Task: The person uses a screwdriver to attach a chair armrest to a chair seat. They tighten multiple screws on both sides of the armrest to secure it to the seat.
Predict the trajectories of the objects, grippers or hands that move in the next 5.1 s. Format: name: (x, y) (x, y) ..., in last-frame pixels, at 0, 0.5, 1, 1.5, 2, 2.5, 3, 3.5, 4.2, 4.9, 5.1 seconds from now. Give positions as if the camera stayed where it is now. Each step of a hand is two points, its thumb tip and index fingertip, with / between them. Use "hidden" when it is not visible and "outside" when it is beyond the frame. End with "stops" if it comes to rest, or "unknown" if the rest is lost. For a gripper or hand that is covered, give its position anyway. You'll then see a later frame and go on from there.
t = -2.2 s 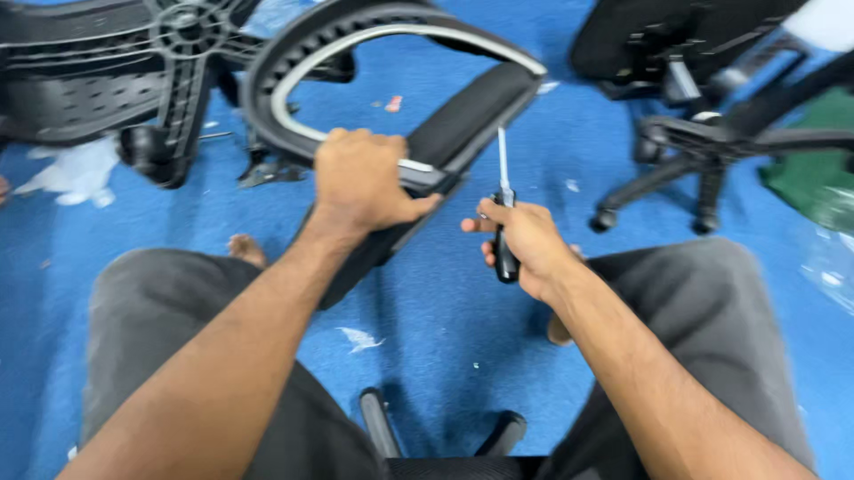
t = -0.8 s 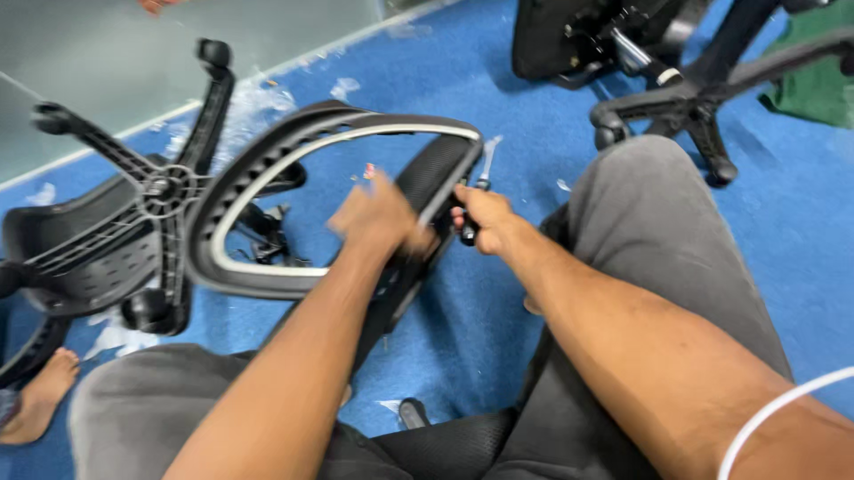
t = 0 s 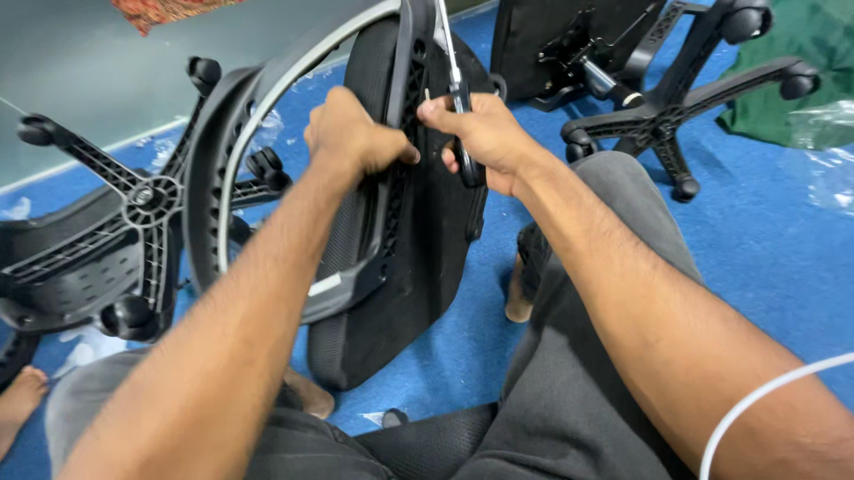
black-handled screwdriver: (459, 96) (405, 186) (416, 150) (378, 163) (314, 203) (337, 235) (356, 252) (368, 215) (389, 182) (383, 189) (405, 147)
black padded chair seat: (420, 220) (422, 273) (416, 254) (417, 257) (394, 275) (390, 254) (395, 250) (397, 252) (419, 238) (400, 247) (418, 232)
black loop armrest with silver trim: (314, 167) (303, 255) (321, 254) (356, 303) (329, 318) (331, 329) (334, 330) (347, 318) (375, 279) (371, 293) (389, 275)
small metal screw: (427, 97) (381, 206) (370, 203) (357, 201) (332, 230) (305, 261) (318, 280) hidden hidden hidden hidden
left hand: (414, 161)/(352, 123) (390, 214)/(320, 178) (396, 194)/(332, 188) (363, 224)/(322, 258) (346, 251)/(299, 280) (334, 288)/(310, 299) (344, 220)/(301, 214) (349, 190)/(321, 187) (392, 130)/(374, 135) (361, 145)/(356, 158) (341, 123)/(329, 127)
right hand: (424, 112)/(424, 125) (385, 216)/(390, 222) (393, 166)/(398, 182) (369, 203)/(374, 186) (316, 238)/(321, 229) (301, 272)/(320, 271) (308, 296)/(334, 286) (314, 253)/(346, 239) (362, 182)/(389, 157) (357, 196)/(365, 165) (380, 159)/(391, 136)

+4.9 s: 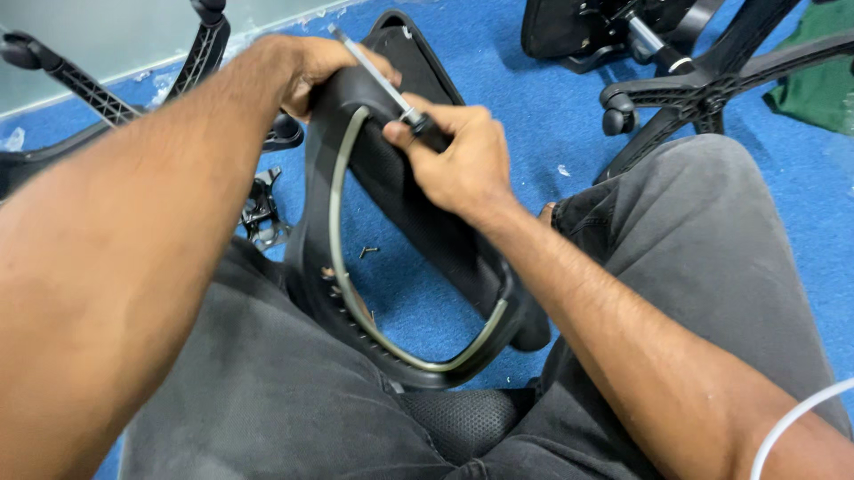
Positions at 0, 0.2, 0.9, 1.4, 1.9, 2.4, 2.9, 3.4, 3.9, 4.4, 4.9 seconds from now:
black-handled screwdriver: (418, 123) (443, 78) (417, 133) (400, 142) (391, 157) (386, 156) (386, 157) (380, 156) (371, 159) (355, 160) (365, 161)
black padded chair seat: (427, 193) (448, 177) (432, 179) (410, 174) (405, 164) (413, 164) (414, 168) stops
black loop armrest with silver trim: (394, 240) (414, 222) (387, 236) (371, 254) (364, 248) (360, 246) (348, 251) (341, 255) (337, 258) (345, 261) (342, 263)
small metal screw: hidden hidden hidden (351, 160) (353, 182) (339, 174) (341, 179) (331, 165) (324, 176) (320, 178) (317, 180)
left hand: (392, 78)/(384, 95) (376, 43)/(359, 54) (360, 160)/(331, 91) (330, 206)/(302, 120) (326, 219)/(291, 135) (317, 209)/(300, 124) (301, 219)/(297, 130) (275, 191)/(270, 146) (273, 195)/(259, 162) (289, 215)/(275, 177) (279, 200)/(260, 162)
right hand: (389, 127)/(400, 95) (416, 89)/(428, 66) (379, 139)/(398, 101) (362, 152)/(355, 155) (358, 170)/(361, 182) (353, 159)/(351, 176) (353, 161)/(350, 177) (346, 161)/(341, 170) (335, 170)/(332, 180) (319, 186)/(327, 198) (325, 174)/(331, 186)

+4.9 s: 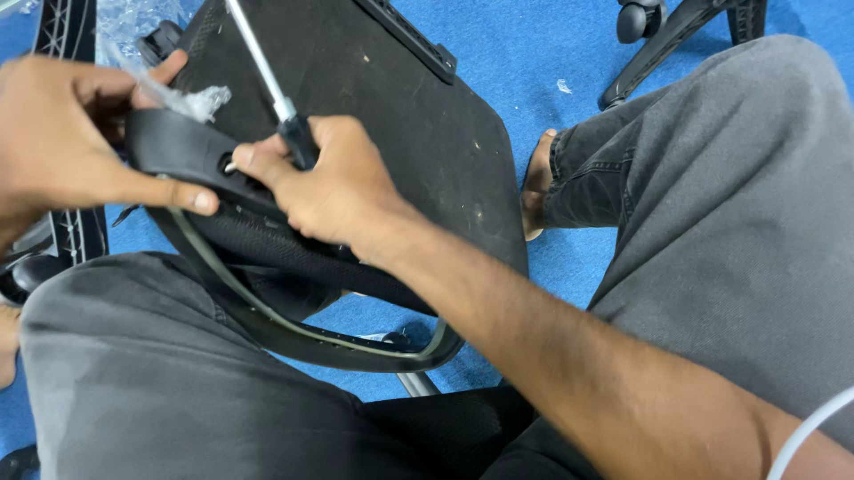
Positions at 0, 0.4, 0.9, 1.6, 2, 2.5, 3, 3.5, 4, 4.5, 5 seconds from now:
black-handled screwdriver: (292, 129) (307, 98) (326, 103) (317, 99) (323, 95) (318, 103) (295, 98) (292, 99) (287, 94) (315, 100) (392, 96)
black padded chair seat: (367, 127) (372, 124) (372, 118) (375, 111) (384, 108) (379, 118) (382, 126) (382, 124) (375, 121) (373, 125) (346, 158)
black loop armrest with silver trim: (300, 253) (284, 234) (291, 229) (297, 233) (284, 215) (277, 218) (282, 225) (293, 230) (295, 233) (297, 234) (312, 255)
small metal screw: (231, 167) (239, 131) (251, 119) (253, 133) (253, 107) (241, 112) (227, 125) (231, 136) (234, 135) (239, 123) (228, 119)
left hand: (200, 190)/(160, 143) (191, 147)/(171, 43) (198, 130)/(180, 55) (209, 151)/(193, 55) (170, 125)/(133, 54) (193, 186)/(142, 44) (195, 183)/(156, 42) (189, 167)/(150, 69) (190, 154)/(153, 69) (199, 152)/(154, 65) (201, 132)/(136, 54)
right hand: (238, 158)/(254, 170) (245, 113)/(256, 137) (265, 109)/(267, 128) (257, 107)/(270, 139) (268, 100)/(267, 121) (261, 109)/(254, 118) (239, 113)/(243, 130) (240, 123)/(240, 137) (241, 122)/(239, 132) (258, 125)/(259, 123) (362, 111)/(369, 117)

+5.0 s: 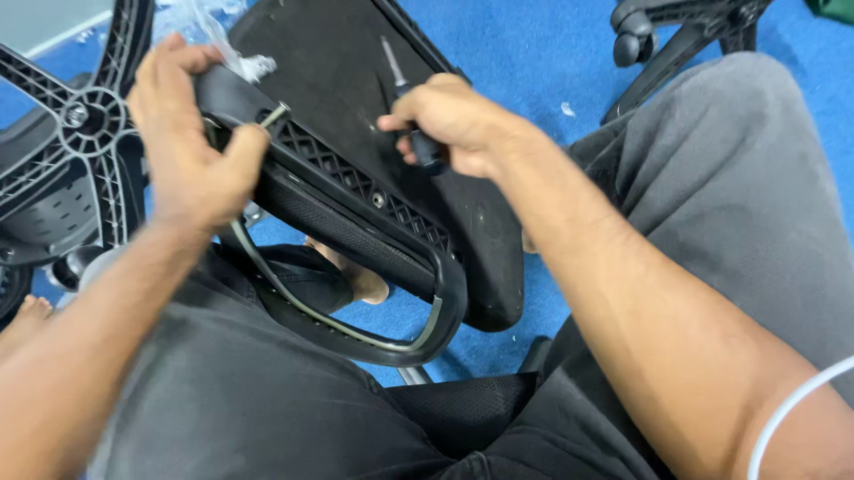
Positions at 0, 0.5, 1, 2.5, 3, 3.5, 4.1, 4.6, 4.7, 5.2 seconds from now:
black-handled screwdriver: (407, 104) (472, 122) (507, 165) (501, 164) (498, 147) (496, 160) (481, 181) (497, 148) (497, 136) (495, 112)
black padded chair seat: (367, 153) (360, 136) (360, 103) hidden (359, 110) (357, 119) (347, 126) (342, 97) (344, 99) (342, 87)
black loop armrest with silver trim: (334, 233) (311, 225) (295, 180) hidden (300, 186) (299, 194) (284, 197) (277, 178) (285, 180) (284, 177)
small metal screw: (275, 116) (254, 88) (225, 28) hidden hidden hidden (223, 44) hidden hidden hidden
left hand: (253, 126)/(213, 62) (226, 91)/(195, 55) (194, 39)/(169, 8) unknown
right hand: (382, 115)/(387, 120) (485, 132)/(476, 131) (518, 149)/(512, 153) (512, 130)/(534, 158) (522, 128)/(525, 130) (499, 136)/(532, 163) (505, 185)/(491, 162) (526, 150)/(516, 142) (533, 134)/(510, 120) (510, 91)/(528, 105)

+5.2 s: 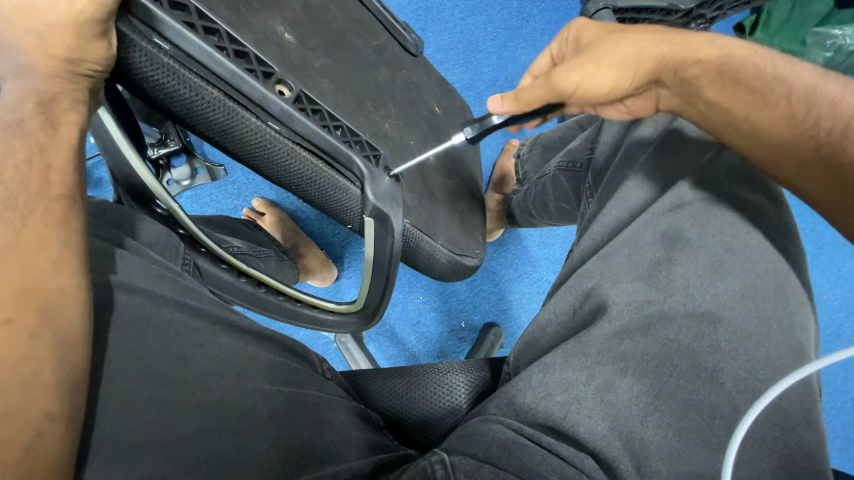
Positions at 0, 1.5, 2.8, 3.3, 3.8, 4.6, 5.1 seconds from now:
black-handled screwdriver: (480, 128) (405, 166) (418, 129) (419, 133) (432, 132) (378, 112) (314, 113)
black padded chair seat: (320, 80) (303, 102) (307, 84) (321, 95) (324, 88) (330, 139) (325, 150)
black loop armrest with silver trim: (247, 167) (236, 181) (269, 171) (284, 174) (285, 173) (334, 244) (329, 241)
left hand: (128, 11)/(136, 4) (145, 14)/(153, 14) (195, 106)/(136, 48) (227, 102)/(176, 44) (225, 103)/(164, 38) (284, 195)/(240, 94) (298, 207)/(261, 114)
right hand: (498, 109)/(513, 125) (379, 188)/(408, 204) (384, 199)/(403, 193) (394, 197)/(416, 194) (402, 196)/(424, 193) (342, 180)/(385, 164) (284, 185)/(322, 159)

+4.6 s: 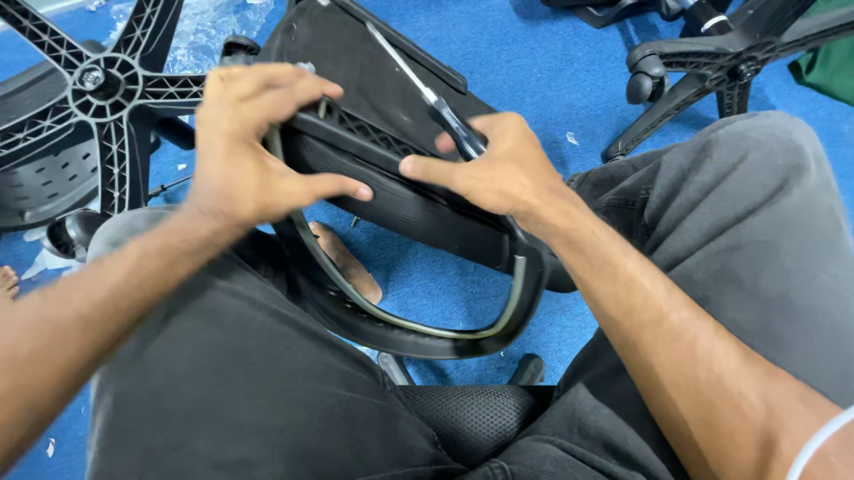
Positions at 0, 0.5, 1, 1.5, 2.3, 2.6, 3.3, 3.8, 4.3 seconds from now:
black-handled screwdriver: (444, 115) (389, 116) (369, 77) (350, 88) (367, 79) (361, 80) (342, 93) (356, 93) (389, 81)
black padded chair seat: (400, 140) (400, 150) (392, 162) (412, 160) (401, 155) (401, 153) (406, 158) (401, 154) (405, 147)
black loop armrest with silver trim: (400, 240) (401, 235) (395, 235) (396, 224) (390, 220) (390, 218) (395, 227) (390, 222) (399, 222)
small metal screw: hidden (339, 128) (346, 146) (334, 148) (345, 128) (343, 138) (334, 157) hidden hidden
left hand: (356, 193)/(326, 98) (370, 204)/(346, 116) (375, 228)/(343, 100) (369, 210)/(303, 112) (367, 210)/(296, 118) (361, 211)/(286, 85) (367, 220)/(301, 107) (366, 215)/(296, 111) (373, 218)/(339, 95)
right hand: (412, 178)/(445, 165) (361, 183)/(391, 160) (341, 127)/(345, 128) (342, 137)/(343, 127) (347, 117)/(354, 105) (351, 124)/(353, 114) (341, 142)/(341, 137) (342, 147)/(351, 147) (341, 138)/(370, 141)

